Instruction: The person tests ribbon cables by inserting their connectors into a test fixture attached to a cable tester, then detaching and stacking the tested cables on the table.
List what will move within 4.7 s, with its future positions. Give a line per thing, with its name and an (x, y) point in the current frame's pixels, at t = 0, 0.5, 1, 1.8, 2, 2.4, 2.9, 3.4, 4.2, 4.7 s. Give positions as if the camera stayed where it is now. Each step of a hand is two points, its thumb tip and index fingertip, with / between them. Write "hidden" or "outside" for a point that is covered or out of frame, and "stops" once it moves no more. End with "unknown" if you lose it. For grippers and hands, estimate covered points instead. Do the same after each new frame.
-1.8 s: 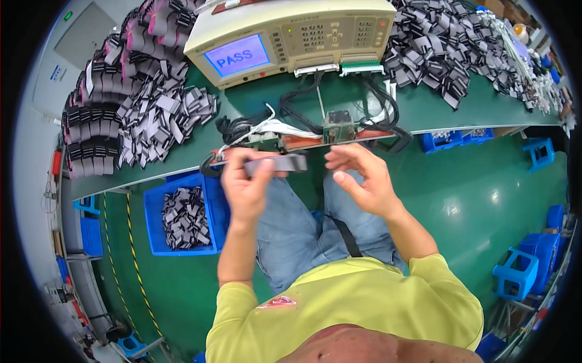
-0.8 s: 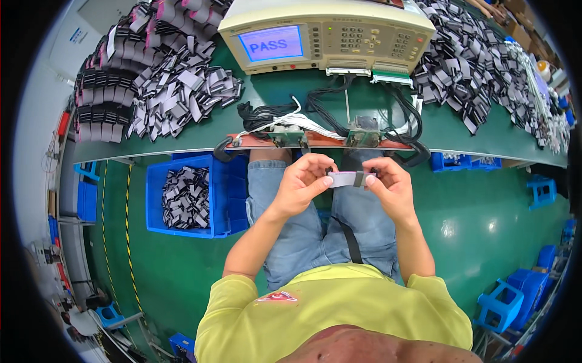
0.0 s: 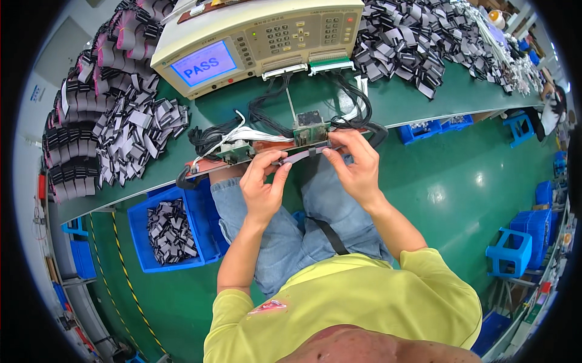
short grey ribbon cable with black connectors: (305, 154) (301, 149) (303, 147) (293, 156) (297, 165) (304, 153) (305, 154) (302, 156) (293, 149) (296, 147)
left hand: (289, 166)/(279, 154) (287, 164)/(277, 149) (288, 162)/(278, 148) (287, 162)/(285, 150) (294, 167)/(294, 156) (297, 152)/(292, 147) (301, 150)/(297, 145) (301, 153)/(296, 150) (289, 154)/(289, 152) (296, 152)/(292, 150)
right hand: (326, 151)/(330, 137) (326, 144)/(332, 138) (326, 139)/(333, 136) (298, 166)/(303, 151) (297, 172)/(304, 161) (303, 143)/(313, 142) (301, 144)/(311, 143) (300, 148)/(310, 147) (296, 152)/(306, 152) (300, 150)/(306, 148)

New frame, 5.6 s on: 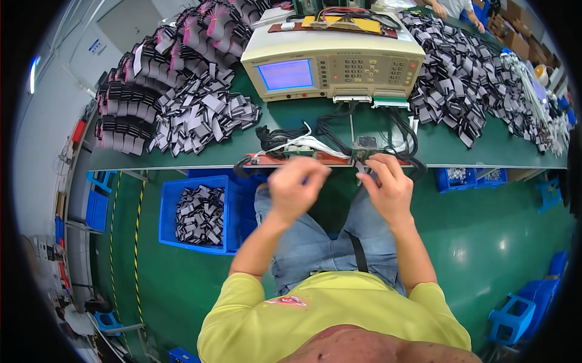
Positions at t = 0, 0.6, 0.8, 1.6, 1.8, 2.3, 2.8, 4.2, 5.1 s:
short grey ribbon cable with black connectors: hidden hidden hidden (223, 119) (234, 121) (233, 119) (231, 120) (354, 208) (356, 195)
left hand: (319, 165)/(315, 164) (247, 122)/(235, 107) (238, 119)/(230, 108) (213, 120)/(213, 117) (226, 117)/(228, 115) (234, 122)/(226, 112) (227, 123)/(224, 117) (341, 204)/(346, 181) (342, 200)/(337, 180)
right hand: (359, 173)/(368, 164) (357, 178)/(364, 171) (355, 176)/(365, 173) (355, 177)/(365, 175) (351, 176)/(364, 177) (352, 238)/(369, 243) (434, 91)/(446, 75) (365, 237)/(362, 203) (381, 192)/(376, 184)

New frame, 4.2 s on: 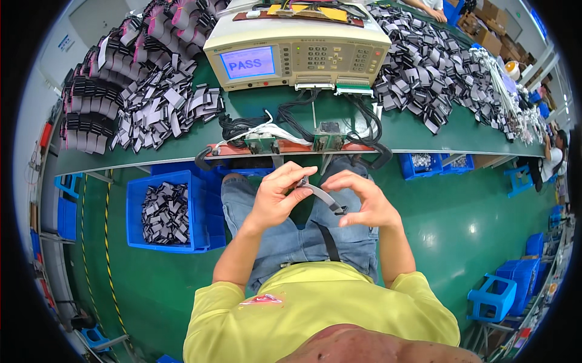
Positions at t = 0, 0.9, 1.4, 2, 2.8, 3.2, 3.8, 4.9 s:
short grey ribbon cable with black connectors: (323, 195) (324, 182) (326, 180) (321, 157) (318, 153) (319, 150) (321, 160) (326, 153)
left hand: (309, 191)/(314, 168) (310, 188)/(305, 168) (309, 194)/(311, 172) (305, 167)/(303, 151) (302, 162)/(300, 148) (303, 158)/(301, 144) (314, 164)/(313, 151) (309, 153)/(307, 147)
right hand: (336, 224)/(331, 190) (349, 179)/(344, 172) (345, 176)/(342, 166) (336, 163)/(341, 152) (336, 152)/(344, 148) (337, 148)/(346, 145) (314, 160)/(322, 159) (323, 148)/(332, 147)

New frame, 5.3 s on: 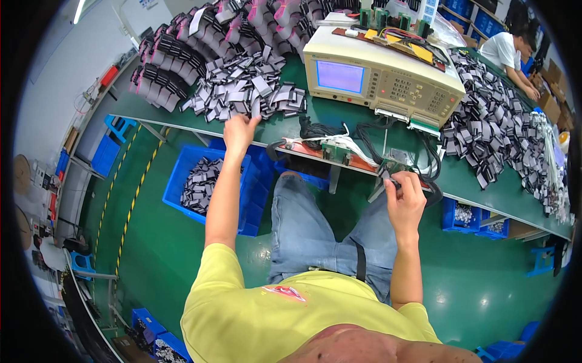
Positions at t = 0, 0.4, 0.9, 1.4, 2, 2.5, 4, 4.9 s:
short grey ribbon cable with black connectors: hidden (240, 103) (252, 109) (216, 100) (281, 116) (278, 113) (379, 204) (384, 181)
left hand: (257, 116)/(245, 122) (242, 110)/(236, 99) (250, 115)/(248, 109) (225, 96)/(222, 98) (286, 113)/(284, 111) (284, 111)/(278, 115) (369, 209)/(372, 196) (370, 184)/(369, 172)
right hand: (388, 182)/(395, 179) (389, 182)/(395, 181) (388, 181)/(394, 179) (386, 182)/(392, 180) (379, 185)/(391, 190) (378, 185)/(386, 194) (389, 212)/(391, 205) (399, 186)/(407, 180)

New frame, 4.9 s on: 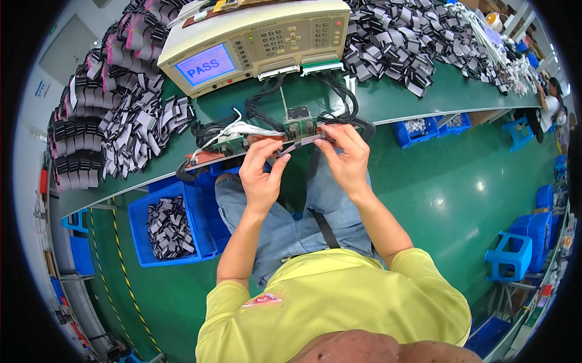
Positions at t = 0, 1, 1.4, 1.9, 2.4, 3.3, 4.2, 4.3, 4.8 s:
short grey ribbon cable with black connectors: (299, 143) (295, 141) (294, 137) (294, 142) (292, 137) (301, 141) (307, 133) (310, 134) (304, 138)
short grey ribbon cable with black connectors: hidden hidden hidden hidden hidden hidden (164, 88) (186, 95) (183, 126)
left hand: (287, 155)/(278, 144) (282, 153)/(272, 141) (282, 151)/(273, 139) (294, 148)/(288, 138) (294, 142)/(285, 131) (183, 136)/(175, 134) (158, 80)/(153, 78) (178, 88)/(172, 84) (187, 119)/(179, 116)
right hand: (319, 140)/(324, 130) (314, 136)/(322, 130) (312, 132)/(320, 124) (292, 145)/(300, 142) (292, 137)/(300, 136) (308, 147)/(316, 135) (311, 135)/(313, 128) (310, 137)/(317, 132) (301, 146)/(314, 143)

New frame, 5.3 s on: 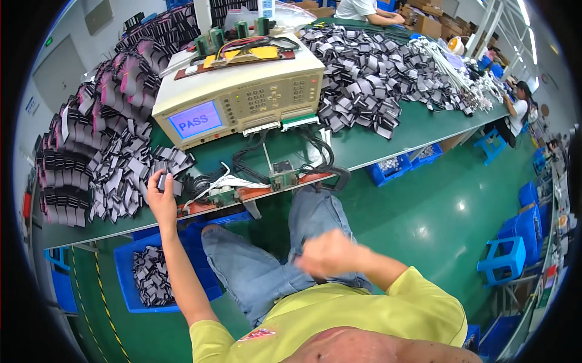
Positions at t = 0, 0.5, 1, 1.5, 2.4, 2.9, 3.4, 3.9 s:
short grey ribbon cable with black connectors: (170, 184) (158, 182) (283, 213) (294, 224) (290, 220) (281, 192) stops
left hand: (168, 175)/(163, 171) (153, 179)/(148, 175) (277, 222)/(271, 199) (281, 233)/(280, 214) (276, 226)/(269, 214) (269, 202)/(262, 191) stops
right hand: (302, 223)/(319, 224) (350, 127)/(356, 110) (296, 208)/(290, 199) (304, 217)/(299, 208) (305, 224)/(305, 216) (301, 186)/(304, 178) (298, 184)/(304, 180) (294, 184)/(303, 179)

